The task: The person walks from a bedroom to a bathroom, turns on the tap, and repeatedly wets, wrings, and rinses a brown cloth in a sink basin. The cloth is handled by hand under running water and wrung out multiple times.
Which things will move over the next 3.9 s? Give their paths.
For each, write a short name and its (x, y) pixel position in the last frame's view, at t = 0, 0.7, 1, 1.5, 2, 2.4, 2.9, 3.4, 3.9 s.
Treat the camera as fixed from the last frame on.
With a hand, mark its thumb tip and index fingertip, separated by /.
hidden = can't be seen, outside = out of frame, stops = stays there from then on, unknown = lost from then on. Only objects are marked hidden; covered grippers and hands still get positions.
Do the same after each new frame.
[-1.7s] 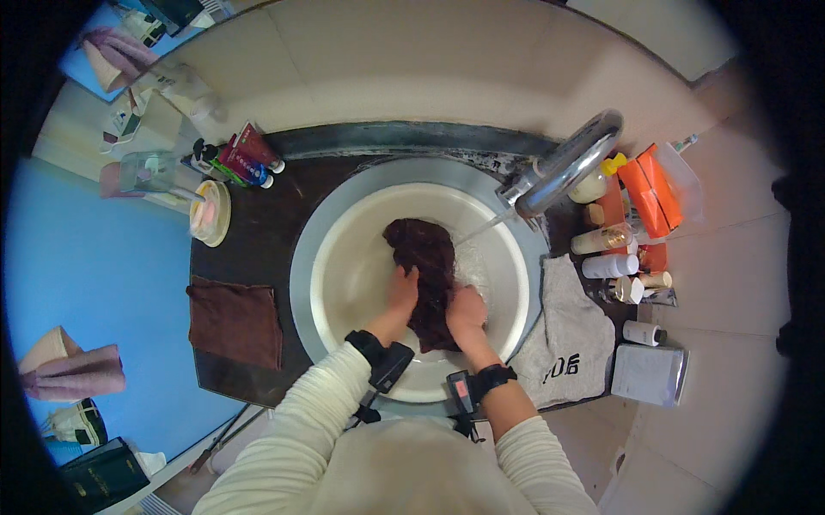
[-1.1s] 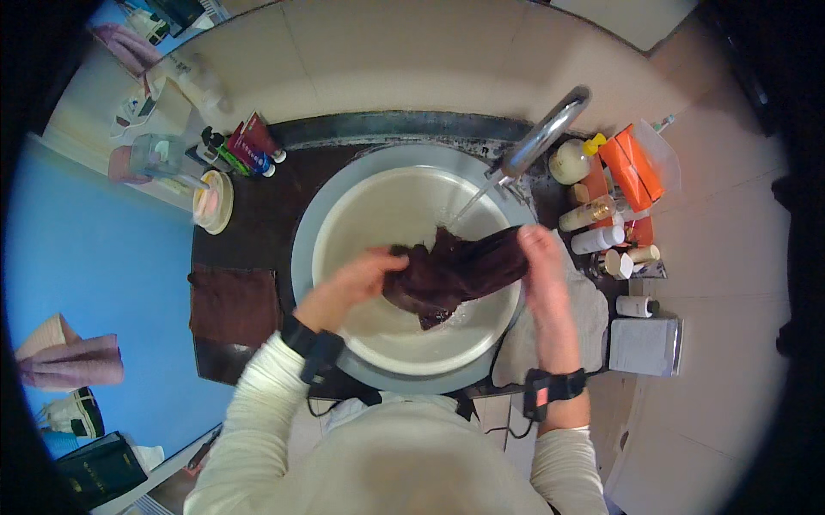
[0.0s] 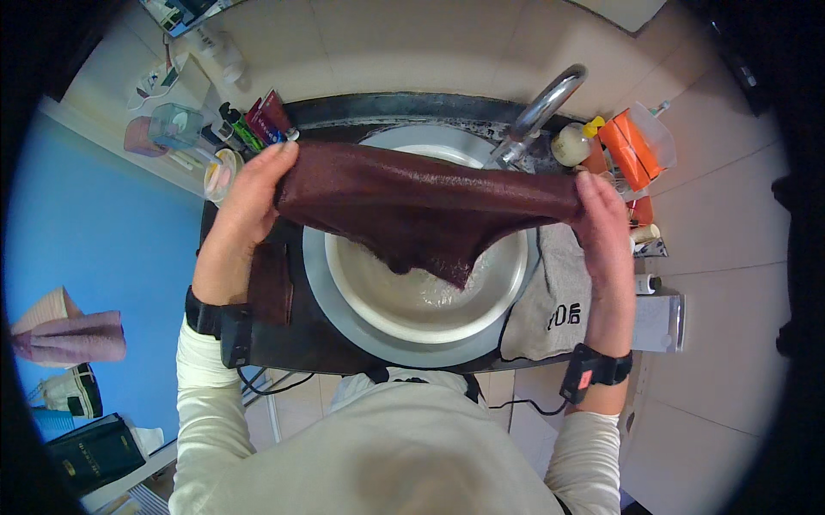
brown cloth: (432, 203) (421, 192) (422, 245) (431, 231) (427, 227) (416, 223) (424, 248) (424, 239) (438, 175)
left hand: (289, 144)/(305, 151) (259, 144)/(278, 142) (307, 249)/(311, 255) (412, 217)/(400, 197) (411, 224)/(405, 207) (394, 216)/(415, 213) (399, 244)/(407, 217) (391, 233)/(399, 216) (386, 170)/(379, 153)
right hand: (580, 178)/(565, 186) (599, 175)/(586, 178) (538, 285)/(538, 289) (457, 236)/(486, 228) (443, 231)/(470, 207) (391, 239)/(393, 227) (443, 242)/(442, 220) (460, 232)/(459, 220) (525, 163)/(519, 150)

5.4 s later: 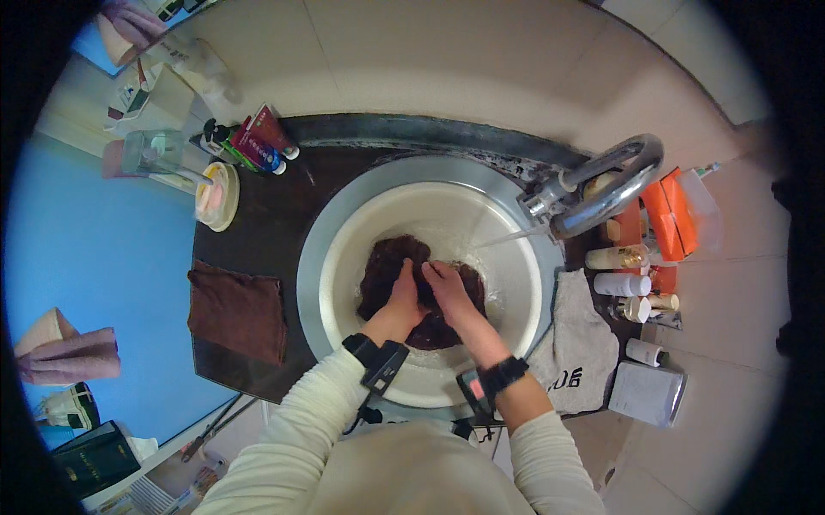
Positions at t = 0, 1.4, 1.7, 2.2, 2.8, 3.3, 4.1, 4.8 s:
brown cloth: (420, 286) (426, 270) (423, 268) (410, 323) (420, 285) (412, 316) (402, 293) (417, 298)
left hand: (405, 261)/(423, 263) (404, 277)/(390, 252) (416, 270)/(408, 241) (412, 276)/(425, 273) (409, 266)/(402, 246) (408, 278)/(417, 275) (393, 247)/(399, 243) (398, 263)/(390, 247)
right hand: (423, 265)/(419, 269) (471, 275)/(492, 256) (445, 273)/(458, 251) (412, 275)/(423, 276) (456, 269)/(470, 255) (414, 273)/(426, 271) (398, 279)/(407, 269) (445, 275)/(447, 257)

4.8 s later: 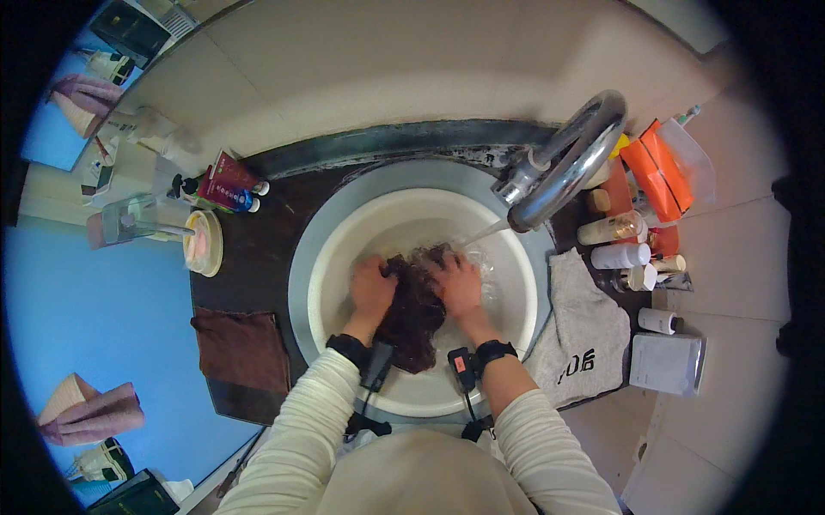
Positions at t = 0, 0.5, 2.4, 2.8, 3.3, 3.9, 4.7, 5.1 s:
brown cloth: (414, 306) (421, 310) (402, 300) (406, 307) (409, 295) (446, 308) (417, 297) (435, 296)
left hand: (389, 275)/(378, 261) (398, 289)/(405, 282) (397, 275)/(399, 270) (400, 294)/(391, 275) (408, 309)/(405, 275) (398, 302)/(393, 279) (383, 275)/(391, 270) (396, 278)/(395, 267)
right hand: (438, 279)/(436, 260) (383, 282)/(395, 281) (409, 295)/(414, 284) (420, 279)/(430, 280) (410, 284)/(415, 252) (492, 294)/(500, 279) (404, 311)/(399, 299) (451, 266)/(461, 263)

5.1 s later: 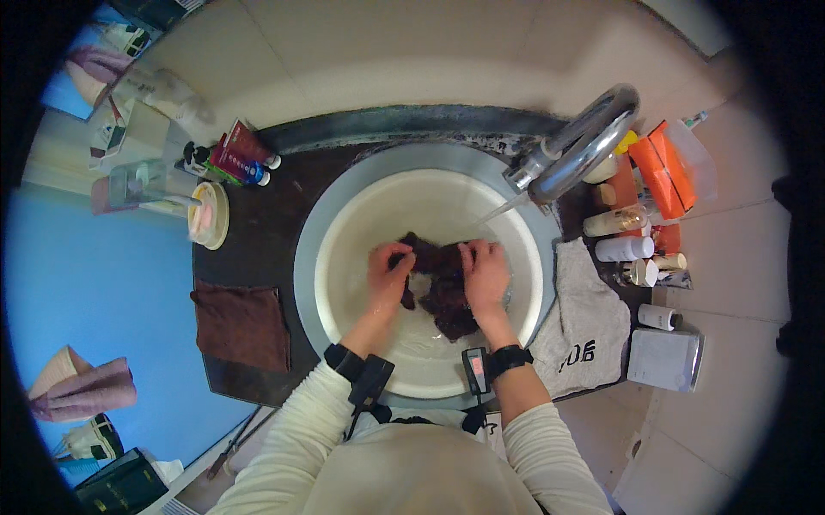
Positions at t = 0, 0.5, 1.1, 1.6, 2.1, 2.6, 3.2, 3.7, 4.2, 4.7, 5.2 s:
brown cloth: (441, 278) (428, 277) (430, 265) (436, 281) (437, 268) (417, 276) (427, 274) (417, 273) (422, 279) (415, 283) (422, 275)
left hand: (403, 258)/(402, 247) (404, 250)/(399, 234) (396, 254)/(388, 239) (404, 250)/(421, 249) (417, 265)/(399, 247) (409, 248)/(431, 252) (413, 280)/(398, 249) (417, 257)/(430, 259) (394, 277)/(385, 251) (413, 270)/(421, 263) (411, 279)/(409, 245)
right hand: (458, 249)/(468, 247) (421, 278)/(424, 269) (445, 272)/(441, 259) (404, 278)/(408, 264) (451, 277)/(466, 249) (391, 286)/(404, 266) (442, 286)/(448, 252) (388, 289)/(390, 279) (446, 283)/(451, 263) (403, 269)/(420, 271) (445, 283)/(444, 254)

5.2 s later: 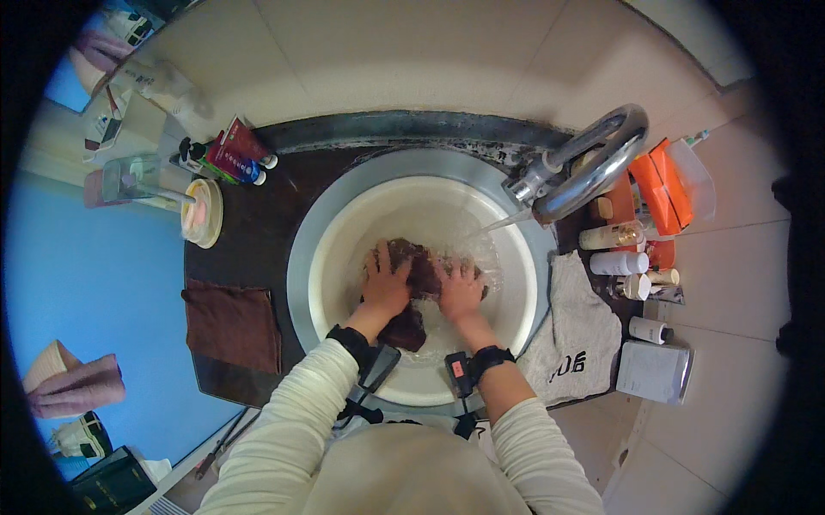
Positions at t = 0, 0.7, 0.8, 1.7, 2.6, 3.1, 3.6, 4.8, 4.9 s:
brown cloth: (415, 281) (408, 292) (423, 279) (411, 300) (429, 290) (437, 299) (420, 286) (410, 286) (420, 290)
left hand: (404, 285)/(404, 251) (405, 270)/(408, 260) (402, 272)/(394, 256) (391, 297)/(388, 259) (417, 300)/(415, 280) (434, 300)/(448, 283) (406, 295)/(400, 274) (410, 264)/(425, 277) (411, 270)/(424, 275)
right hand: (438, 290)/(438, 261) (404, 262)/(426, 252) (454, 263)/(476, 255) (415, 276)/(410, 266) (436, 304)/(441, 274) (445, 313)/(439, 255) (427, 302)/(427, 266) (422, 322)/(418, 299) (428, 317)/(424, 282)

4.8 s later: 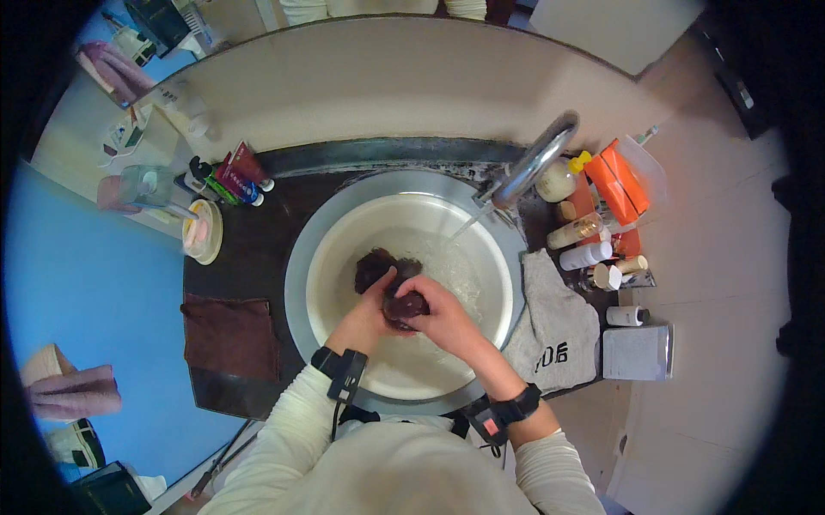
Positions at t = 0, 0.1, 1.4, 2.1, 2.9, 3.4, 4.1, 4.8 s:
brown cloth: (397, 290) (406, 290) (416, 320) (390, 310) (432, 343) (346, 278) (259, 250) (259, 250)
brown cloth: (231, 336) (231, 336) (231, 336) (231, 336) (231, 336) (231, 336) (253, 349) (406, 280)
left hand: (396, 272)/(410, 286) (397, 278)/(408, 283) (400, 314)/(421, 311) (381, 295)/(400, 291) (451, 403)/(448, 397) (309, 252)/(312, 247) (239, 343)/(235, 335) (406, 303)/(391, 271)
right hand: (410, 317)/(405, 296) (415, 306)/(410, 274) (452, 279)/(432, 258) (381, 311)/(387, 288) (405, 318)/(412, 333) (410, 256)/(377, 266) (421, 304)/(415, 302) (416, 300)/(427, 266)

